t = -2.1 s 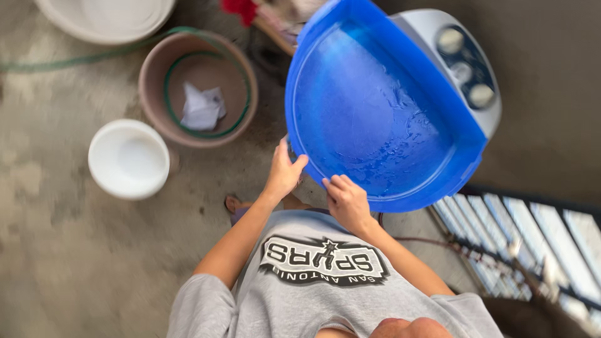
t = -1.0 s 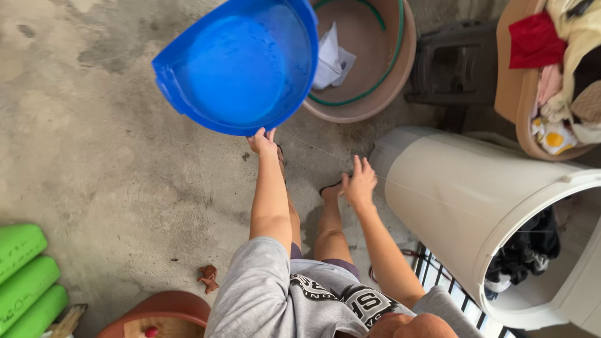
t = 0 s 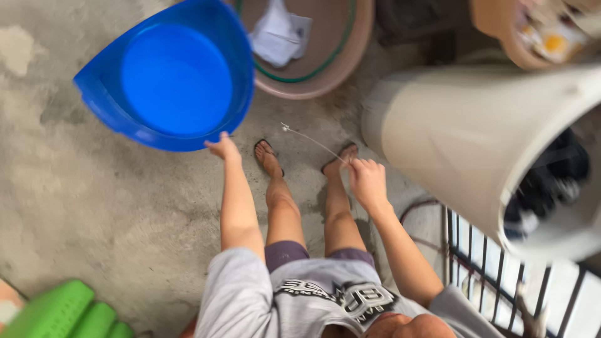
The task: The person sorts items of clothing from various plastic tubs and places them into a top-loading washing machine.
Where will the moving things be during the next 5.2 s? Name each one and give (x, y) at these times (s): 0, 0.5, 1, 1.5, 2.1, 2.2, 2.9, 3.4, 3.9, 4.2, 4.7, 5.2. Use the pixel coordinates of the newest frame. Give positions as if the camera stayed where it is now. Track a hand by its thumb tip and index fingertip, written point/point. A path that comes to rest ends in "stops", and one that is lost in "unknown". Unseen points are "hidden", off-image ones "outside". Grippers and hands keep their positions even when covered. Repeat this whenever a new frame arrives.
blue plastic basin: (171, 75) (223, 160) stops
thin white string: (317, 144) (494, 191) (479, 170) hidden hidden hidden hidden hidden hidden hidden hidden hidden
black and grey garment with beige trim: (552, 174) (552, 174) (480, 178) (570, 247) outside outside outside outside outside outside hidden hidden
dark grey striped shorts: hidden hidden hidden hidden (544, 193) (554, 201) outside (554, 209) (570, 211) (576, 219) (551, 226) (564, 237)
left hand: (220, 129)/(195, 137) (450, 239)/(472, 205) (455, 222)/(483, 206) (503, 228)/(524, 177) (476, 159)/(479, 151) (490, 165)/(492, 155) (526, 208)/(535, 152) (476, 195)/(477, 180) (561, 221)/(571, 211) outside (547, 239)/(572, 204) (438, 195)/(436, 143)
right hand: (347, 166)/(347, 165) (555, 197)/(545, 191) (466, 191)/(487, 183) (530, 226)/(530, 219) outside outside (582, 209)/(586, 205) (461, 197)/(486, 175) (510, 185)/(526, 175) (509, 180)/(498, 178) (530, 188)/(542, 177) (471, 78)/(492, 68)

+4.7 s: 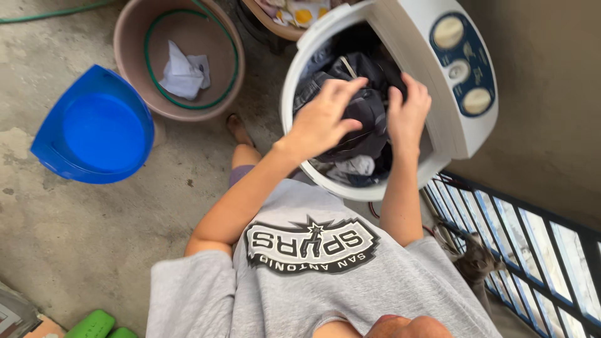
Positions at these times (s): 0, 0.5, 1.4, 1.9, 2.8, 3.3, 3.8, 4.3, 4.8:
dark grey striped shorts: (347, 108) (358, 115) (358, 115) (358, 115) hidden hidden hidden hidden hidden
beige knit garment: hidden outside (196, 24) outside stops
black corded hair clipper: hidden hidden outside outside outside outside (83, 184) (123, 171) (124, 158)
left hand: (360, 125)/(363, 79) (269, 107)/(250, 53) (188, 27)/outside outside outside outside (130, 174)/(126, 172) (158, 162)/(156, 164) (170, 157)/(165, 156)
right hand: (395, 89)/(405, 74) outside (258, 72)/(257, 48) outside outside (184, 92)/(175, 84) (226, 145)/(213, 135) (235, 142)/(231, 137) (232, 138)/(229, 137)

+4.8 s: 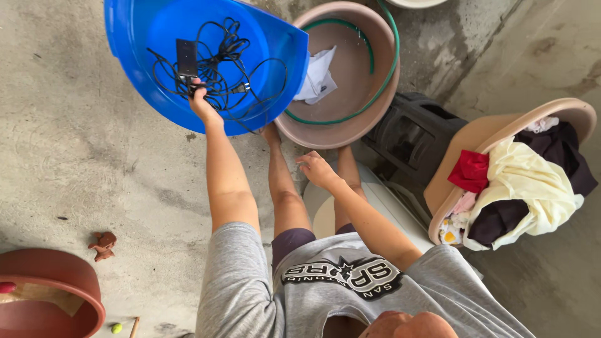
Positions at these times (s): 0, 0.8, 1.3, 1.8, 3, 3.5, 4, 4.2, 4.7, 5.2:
black corded hair clipper: (193, 64) (170, 70) stops
pale yellow garment: (531, 188) (473, 171) (406, 139) (334, 138) (250, 55) (265, 55) stops
dark brown pinstriped garment: (561, 155) (561, 155) (561, 155) (457, 143) (450, 158) (472, 173) (463, 174) (464, 171) (458, 169) (474, 165)
left hand: (202, 87)/(195, 78) (341, 123)/(335, 102) (436, 142)/(437, 127) (379, 134)/(370, 116) (316, 78)/(295, 49) (435, 194)/(435, 141) (423, 176)/(417, 144) (411, 143)/(400, 129) (405, 148)/(395, 120) (417, 159)/(401, 127)
right hand: (302, 168)/(297, 161) (425, 159)/(454, 145) (481, 171)/(504, 164) (455, 158)/(468, 154) (415, 169)/(418, 160) (481, 186)/(483, 182) (474, 180)/(476, 177) (434, 199)/(437, 198) (443, 180)/(444, 176) (431, 186)/(431, 183)

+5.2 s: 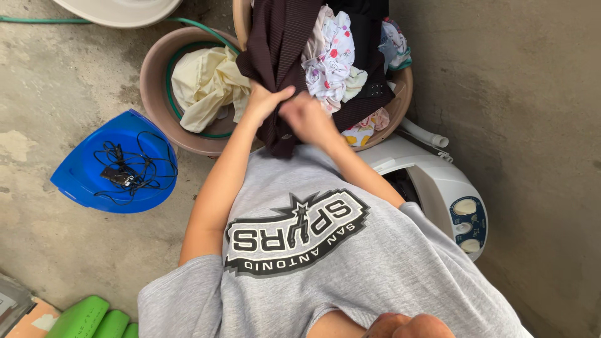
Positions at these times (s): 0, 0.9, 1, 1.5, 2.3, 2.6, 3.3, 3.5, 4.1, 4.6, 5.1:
dark brown pinstriped garment: (280, 66) (202, 128) (191, 125) (165, 163) (89, 214) (77, 200) stops
small white garment with mint cuffs: (352, 83) (352, 83) (352, 83) (352, 83) (352, 83) (352, 83) (296, 63) (285, 72) (263, 85) (272, 83) (247, 95)
left hand: (288, 86)/(259, 69) (169, 152)/(178, 130) (157, 152)/(160, 129) (213, 157)/(219, 163) (120, 195)/(131, 197) (157, 177)/(141, 189) (271, 123)/(257, 93) (279, 110)/(238, 69) (228, 66)/(262, 71) (264, 91)/(229, 71) (282, 119)/(282, 117)
right hand: (285, 114)/(286, 109) (338, 48)/(344, 37) (322, 91)/(334, 76) (230, 165)/(230, 159) (212, 195)/(203, 192) (232, 174)/(225, 169) (307, 66)/(311, 64) (303, 72)/(299, 68) (299, 94)/(302, 82) (283, 89)/(297, 95) (267, 103)/(258, 96)

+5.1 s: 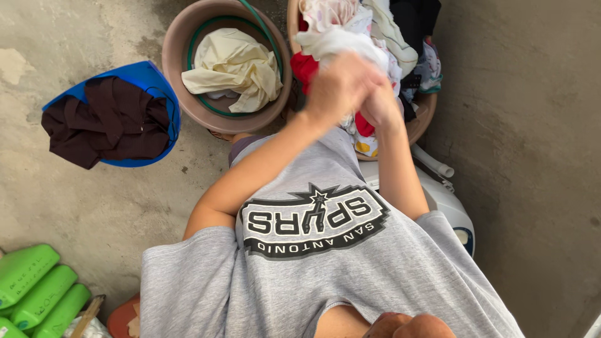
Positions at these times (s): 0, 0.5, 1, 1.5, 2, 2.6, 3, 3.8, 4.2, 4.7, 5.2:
small white garment with mint cuffs: (343, 49) (332, 67) (307, 74) (270, 78) (267, 79) (264, 93) (227, 64) (227, 64) hidden hidden hidden
white garment with red and purple print: (368, 33) (368, 33) (368, 33) (368, 33) (368, 33) (368, 33) (359, 52) (227, 63) stops
small off-white garment: (393, 38) (393, 38) (393, 38) (393, 38) (393, 38) (393, 38) (393, 38) (303, 82) (297, 80) (329, 36) (325, 25)
cream garment with pink hearts: (329, 13) (329, 13) (329, 13) (329, 13) (329, 13) (329, 13) (329, 13) (329, 13) (369, 29) (480, 52) (308, 76)
left hand: (375, 82)/(372, 80) (318, 134)/(314, 127) (323, 147)/(320, 134) (208, 84)/(226, 75) (298, 101)/(303, 89) (199, 74)/(203, 88) (278, 76)/(260, 62) (296, 77)/(300, 57) (284, 81)/(294, 61) (338, 73)/(321, 29) (336, 88)/(339, 84)
right hand: (352, 64)/(344, 56) (344, 18)/(330, 5) (309, 31)/(293, 19) (342, 55)/(334, 54) (269, 72)/(255, 68) (311, 101)/(305, 93) (336, 89)/(343, 76) (326, 71)/(322, 75) (410, 38)/(403, 33) (456, 92)/(459, 71) (316, 79)/(310, 74)

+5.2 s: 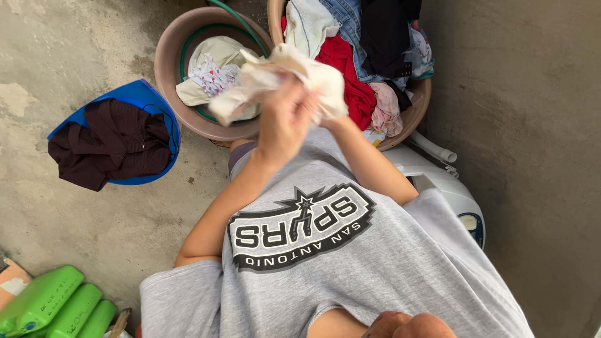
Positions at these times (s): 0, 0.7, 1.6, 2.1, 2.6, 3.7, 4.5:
small off-white garment: (309, 25) (309, 25) (222, 85) (228, 94) hidden hidden hidden
cream garment with pink hearts: (282, 84) (240, 112) (208, 60) (208, 60) (208, 60) (208, 60) hidden
small pale pink garment: hidden hidden outside (258, 59) (245, 72) hidden (252, 72)
red garment: (347, 77) (347, 77) (347, 77) (347, 77) (347, 77) (314, 63) outside
black garment: (387, 36) (387, 36) (387, 36) (387, 36) (387, 36) (387, 36) (395, 26)
left hand: (316, 92)/(320, 88) (192, 119)/(189, 117) (231, 88)/(210, 92) (264, 62)/(258, 46) (234, 80)/(219, 62) (285, 61)/(298, 66) outside
right hand: (303, 83)/(298, 78) (274, 94)/(266, 89) (307, 17)/outside (274, 67)/(271, 63) (275, 83)/(272, 74) (357, 80)/(380, 65) (378, 49)/(395, 36)

